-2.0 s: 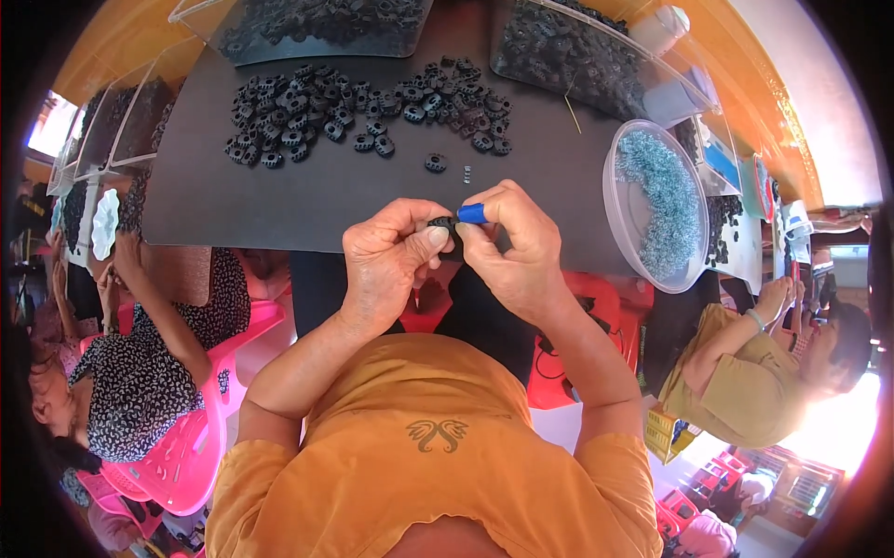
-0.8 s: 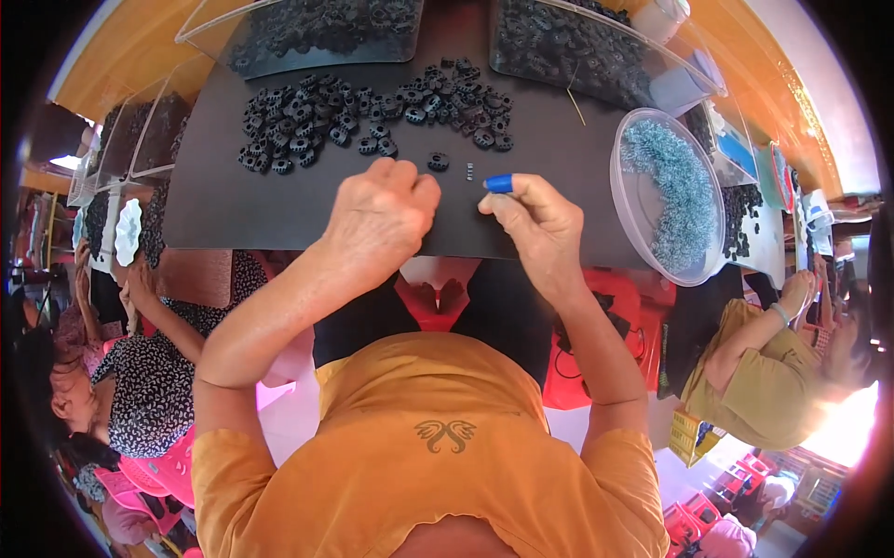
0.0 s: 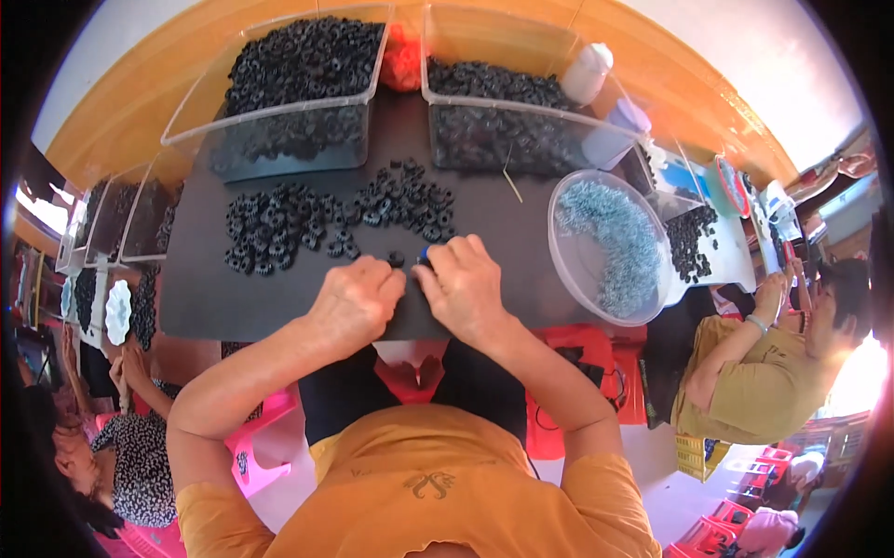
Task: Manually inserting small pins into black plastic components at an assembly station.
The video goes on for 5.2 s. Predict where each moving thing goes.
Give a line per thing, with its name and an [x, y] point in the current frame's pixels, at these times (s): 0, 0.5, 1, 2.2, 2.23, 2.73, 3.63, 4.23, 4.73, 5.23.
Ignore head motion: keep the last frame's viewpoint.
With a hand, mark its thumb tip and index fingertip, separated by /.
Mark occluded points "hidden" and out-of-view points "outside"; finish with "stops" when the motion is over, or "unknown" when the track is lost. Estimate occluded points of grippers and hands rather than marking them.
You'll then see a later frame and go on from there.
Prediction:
black oval plastic component: [397, 258] [397, 258] [404, 262] [408, 272] [407, 272] [407, 280] [399, 290] [401, 297] [398, 290] [396, 290]
left hand: [392, 293]/[393, 284] [444, 120]/[460, 95] [394, 273]/[402, 250] [400, 265]/[402, 259] [399, 266]/[401, 260] [399, 274]/[401, 268] [395, 292]/[400, 283] [400, 300]/[403, 286] [395, 293]/[399, 280] [395, 292]/[399, 281]
right hand: [425, 269]/[434, 262] [431, 263]/[437, 265] [435, 256]/[445, 254] [423, 279]/[426, 279] [424, 279]/[426, 280] [420, 279]/[426, 283] [404, 224]/[399, 210] [402, 243]/[398, 237] [424, 252]/[428, 243] [412, 287]/[409, 273]

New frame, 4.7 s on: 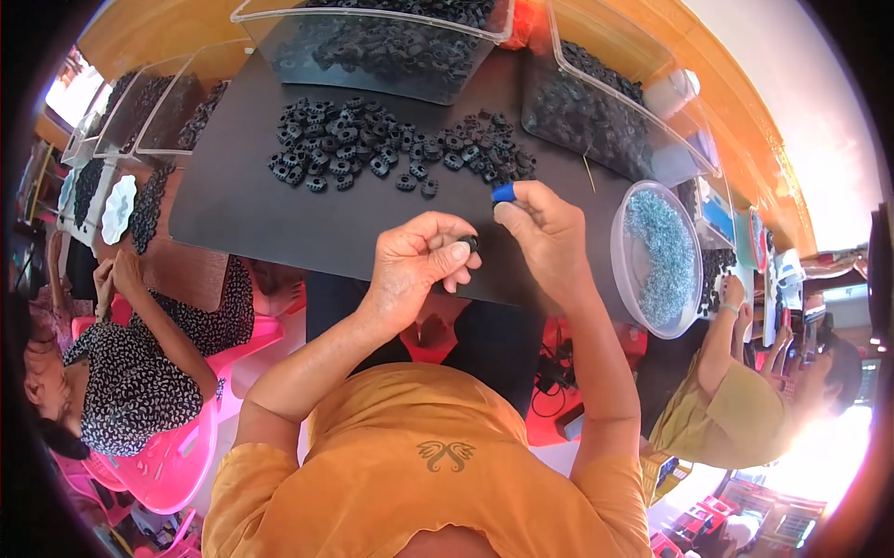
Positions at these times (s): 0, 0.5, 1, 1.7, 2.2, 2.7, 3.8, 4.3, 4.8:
black oval plastic component: hidden hidden hidden hidden hidden hidden [501, 217] [477, 209] [473, 216]
left hand: [467, 247]/[471, 234] [466, 245]/[471, 234] [468, 250]/[472, 245] [465, 246]/[474, 232] [472, 277]/[471, 265] [489, 234]/[498, 218] [497, 226]/[502, 207] [484, 214]/[480, 203] [480, 227]/[477, 213]
right hand: [501, 212]/[507, 204] [488, 244]/[487, 230] [487, 254]/[496, 255] [520, 233]/[518, 217] [521, 231]/[521, 221] [548, 211]/[552, 202] [510, 231]/[518, 229] [513, 210]/[518, 206] [592, 233]/[598, 227]

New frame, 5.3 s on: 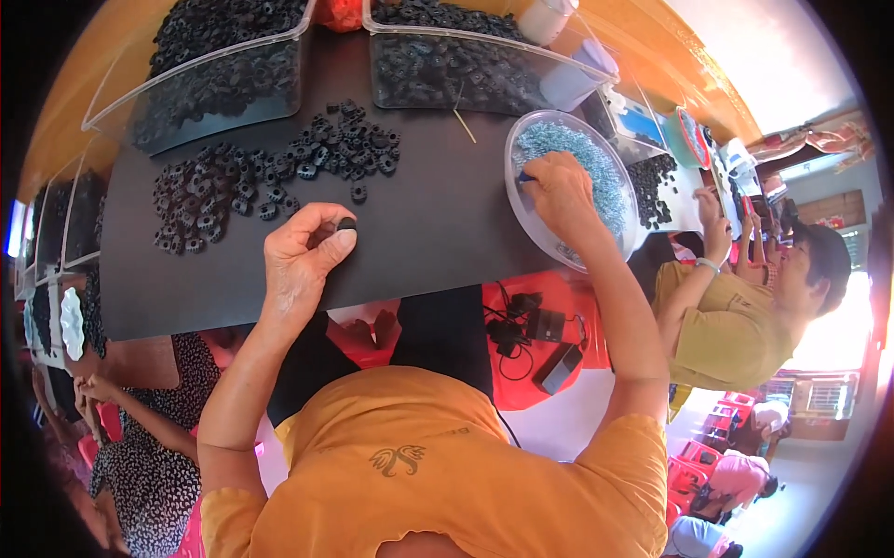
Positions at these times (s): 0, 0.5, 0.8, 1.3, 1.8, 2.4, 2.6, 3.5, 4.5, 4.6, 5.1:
black oval plastic component: [346, 225] [356, 228] [365, 230] [350, 232] [350, 230] [360, 244] [361, 244] [367, 263] [356, 247] stops
small metal spring pin: hidden hidden [432, 201] [380, 237] [358, 226] hidden hidden hidden hidden hidden hidden
left hand: [353, 233]/[350, 221] [363, 237]/[360, 225] [370, 238]/[371, 220] [351, 227]/[348, 216] [337, 224]/[341, 216] [370, 246]/[364, 237] [365, 246]/[361, 238] [374, 273]/[366, 259] [359, 255]/[357, 241] stops
right hand: [532, 184]/[532, 175] [543, 184]/[551, 177] [447, 212]/[457, 193] [389, 235]/[391, 226] [373, 233]/[376, 224] [367, 229]/[375, 225] [366, 218]/[374, 219] [357, 189]/[353, 175] [386, 235]/[382, 222] [384, 242]/[380, 226] [383, 247]/[384, 235]

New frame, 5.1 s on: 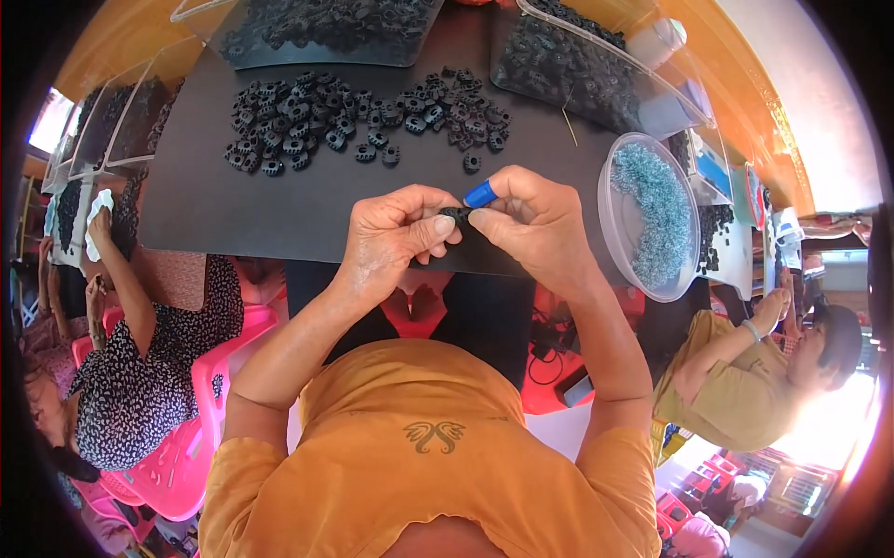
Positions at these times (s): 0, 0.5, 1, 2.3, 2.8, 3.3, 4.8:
black oval plastic component: [472, 163] [472, 163] [472, 163] [472, 163] [472, 163] [472, 163] [498, 216]
left hand: [452, 220]/[457, 207] [451, 222]/[456, 212] [448, 220]/[454, 211] [438, 245]/[436, 235] [468, 178]/[467, 172] [506, 128]/[496, 118] [492, 220]/[495, 207]
right hand: [477, 216]/[481, 204] [471, 218]/[485, 211] [474, 217]/[484, 212] [505, 203]/[500, 192] [501, 192]/[499, 183] [504, 193]/[503, 185] [628, 195]/[635, 196]

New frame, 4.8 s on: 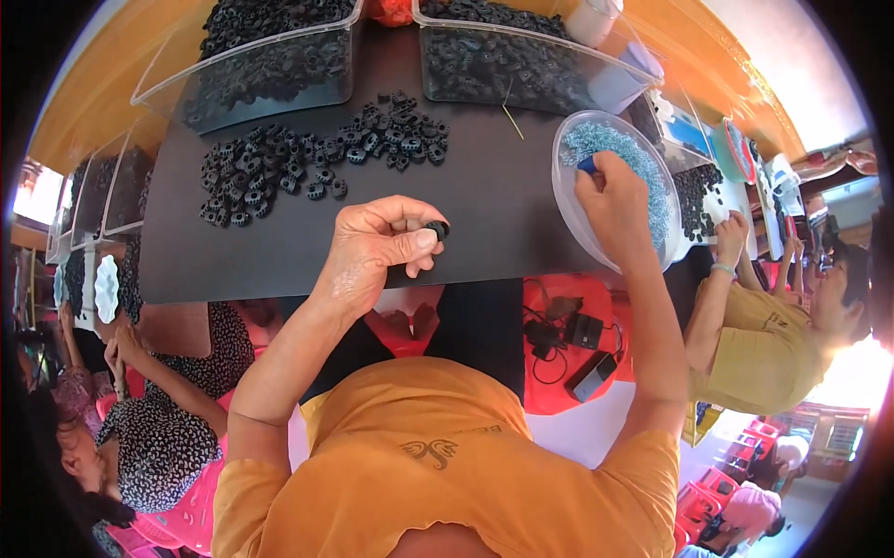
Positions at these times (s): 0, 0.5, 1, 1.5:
black oval plastic component: [436, 230] [434, 235] [419, 245] [397, 235]
left hand: [435, 234]/[439, 221] [437, 239]/[436, 227] [425, 249]/[425, 237] [399, 241]/[399, 227]
right hand: [586, 178]/[594, 177] [469, 242]/[477, 227] [434, 241]/[451, 234] [413, 175]/[409, 153]

